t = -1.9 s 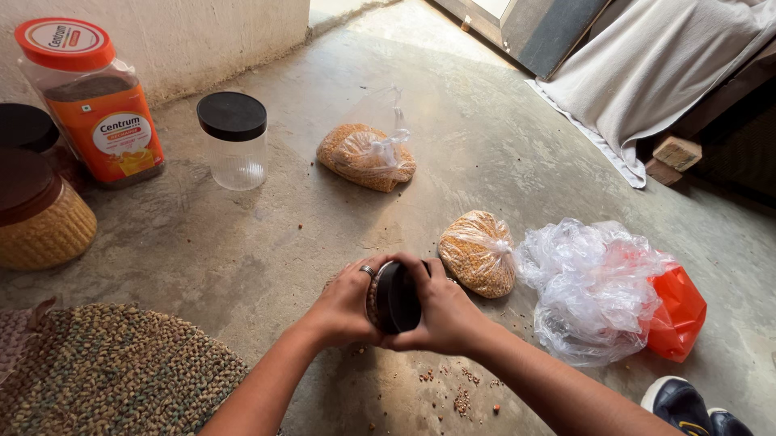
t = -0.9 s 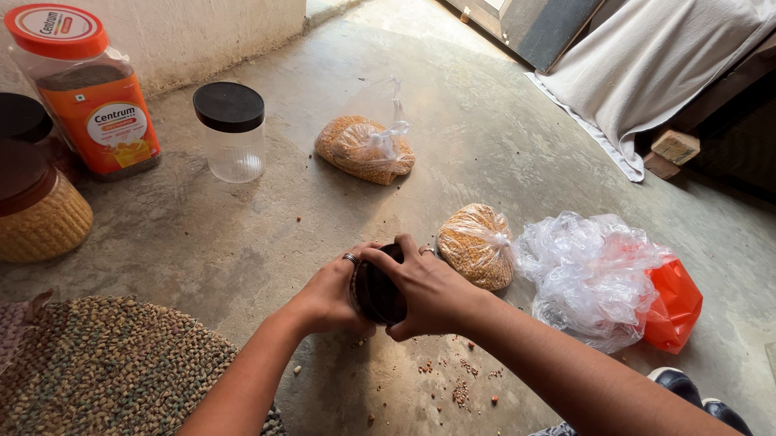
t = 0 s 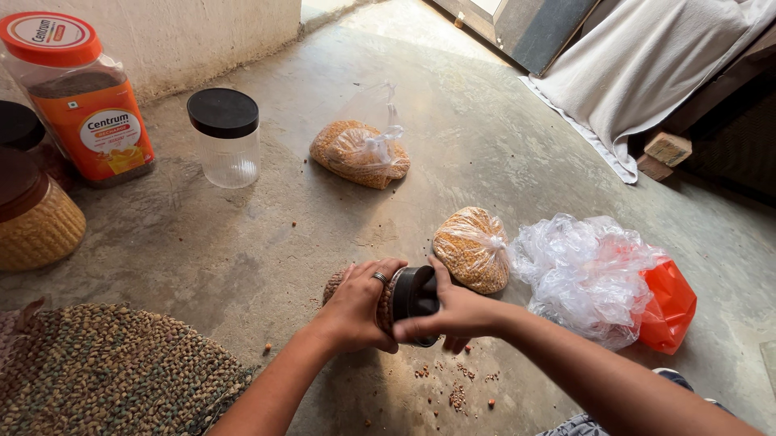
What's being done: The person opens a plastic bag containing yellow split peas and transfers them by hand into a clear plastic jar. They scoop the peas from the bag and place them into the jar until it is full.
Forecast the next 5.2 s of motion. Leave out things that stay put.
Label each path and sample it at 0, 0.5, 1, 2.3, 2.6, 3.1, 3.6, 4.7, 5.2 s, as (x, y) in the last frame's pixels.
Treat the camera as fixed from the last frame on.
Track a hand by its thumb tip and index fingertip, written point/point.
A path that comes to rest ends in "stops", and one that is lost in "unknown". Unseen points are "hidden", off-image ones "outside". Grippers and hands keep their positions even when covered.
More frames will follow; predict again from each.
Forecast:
clear jar of brown grains: (364, 298) (363, 294) (360, 295) (359, 300) (352, 287) (366, 304) (341, 283) (115, 233) (121, 231)
black jar lid: (416, 304) (414, 300) (410, 302) (390, 295) (373, 276) (398, 280) (355, 257) (86, 194) (89, 195)
left hand: (396, 350)/(404, 262) (392, 346)/(399, 258) (389, 350)/(398, 262) (393, 351)/(381, 249) (378, 325)/(363, 258) (385, 331)/(374, 266) (368, 306)/(329, 231) (138, 189)/(7, 165) (250, 184)/(211, 123)
right hand: (405, 332)/(440, 259) (404, 269)/(420, 321) (384, 321)/(429, 275) (384, 346)/(359, 280) (354, 306)/(349, 244) (344, 275)/(339, 228) (461, 246)/(461, 248) (342, 258)/(336, 245) (288, 166)/(260, 108)

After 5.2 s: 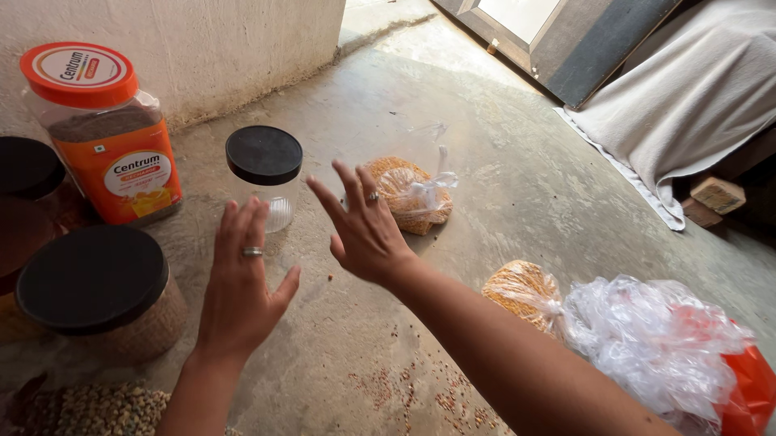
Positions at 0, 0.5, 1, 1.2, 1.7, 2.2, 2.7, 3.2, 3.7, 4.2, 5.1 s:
empty clear jar with black lid: (266, 182) (269, 182) (294, 217) (338, 254) (404, 329) (444, 340) (326, 309) (307, 297) stops
plastic bag of yellow split peas: (524, 298) (524, 298) (524, 298) (524, 298) (524, 298) (524, 298) (533, 313) (530, 312) (482, 356) (478, 405) (467, 391)
left hand: (299, 269)/(260, 202) (297, 274)/(262, 220) (299, 268)/(250, 216) (342, 300)/(306, 210) (435, 390)/(440, 286) (475, 394)/(472, 304) (405, 328)/(322, 278) (436, 324)/(461, 268) (487, 388)/(488, 335) (496, 423)/(463, 398) (466, 387)/(457, 379)
right hand: (338, 238)/(314, 177) (262, 203)/(266, 139) (281, 250)/(294, 158) (339, 295)/(363, 210) (424, 374)/(440, 290) (488, 387)/(503, 313) (530, 340)/(562, 311) (523, 346)/(523, 326) (502, 405)/(481, 390) (539, 417)/(522, 404) (495, 385)/(492, 372)

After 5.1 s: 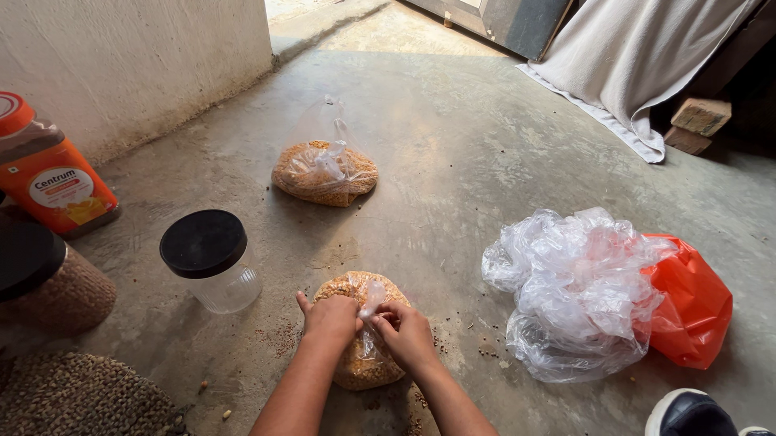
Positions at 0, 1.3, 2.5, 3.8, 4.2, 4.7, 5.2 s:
left hand: (357, 325)/(354, 321) (363, 328)/(362, 323) (358, 315)/(357, 315) (379, 321)/(374, 310) (373, 318)/(367, 314) (366, 323)/(374, 311) (372, 319)/(372, 315)
right hand: (376, 318)/(379, 310) (392, 287)/(376, 317) (359, 366)/(366, 314) (383, 299)/(383, 319) (371, 310)/(375, 303) (376, 315)/(383, 314) (384, 310)/(382, 314)

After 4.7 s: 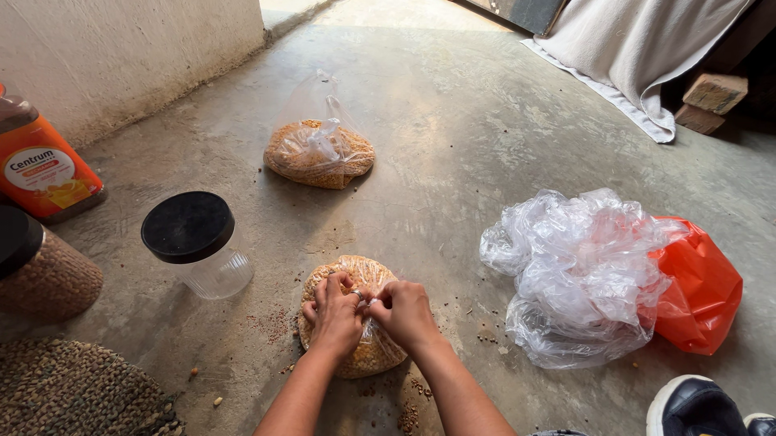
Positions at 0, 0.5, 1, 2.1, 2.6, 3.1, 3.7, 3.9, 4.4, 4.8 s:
left hand: (363, 312)/(371, 299) (367, 308)/(368, 304) (368, 307)/(360, 311) (368, 312)/(356, 296) (365, 303)/(359, 304) (365, 302)/(353, 293) (360, 309)/(354, 298) (364, 308)/(360, 292) (364, 300)/(354, 296) (365, 305)/(363, 287)

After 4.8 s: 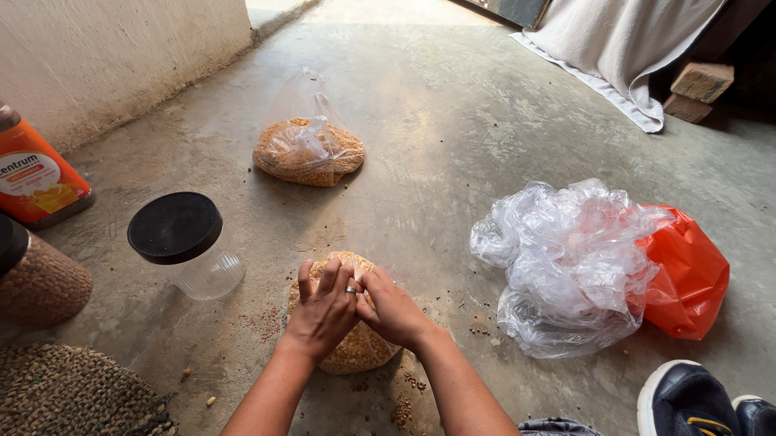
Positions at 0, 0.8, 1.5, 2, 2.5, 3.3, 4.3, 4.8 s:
left hand: (352, 302)/(349, 284) (350, 298)/(349, 289) (344, 299)/(348, 291) (366, 297)/(359, 288) (355, 304)/(351, 297) (347, 315)/(344, 302) stops

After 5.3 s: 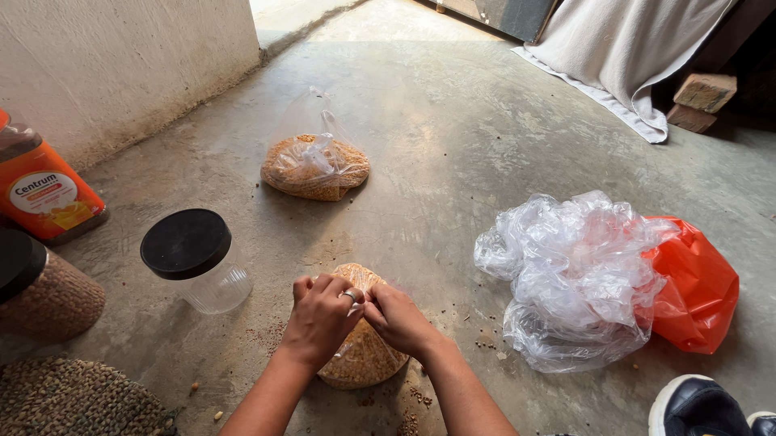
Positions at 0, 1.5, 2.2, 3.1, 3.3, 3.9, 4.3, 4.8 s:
plastic bag of yellow split peas: (354, 327) (354, 325) (353, 327) (352, 333) (352, 330) (335, 320) (338, 319) (348, 319)
left hand: (360, 308)/(358, 302) (363, 310)/(354, 312) (319, 279)/(318, 271) (334, 304)/(327, 311) (312, 290)/(316, 304) (302, 298)/(310, 309) (287, 282)/(283, 235) (339, 316)/(291, 321)
right hand: (366, 304)/(373, 307) (367, 299)/(369, 301) (358, 320)/(361, 300) (379, 281)/(386, 291) (396, 264)/(390, 278) (322, 305)/(349, 256) (385, 274)/(383, 285) (414, 238)/(422, 250)

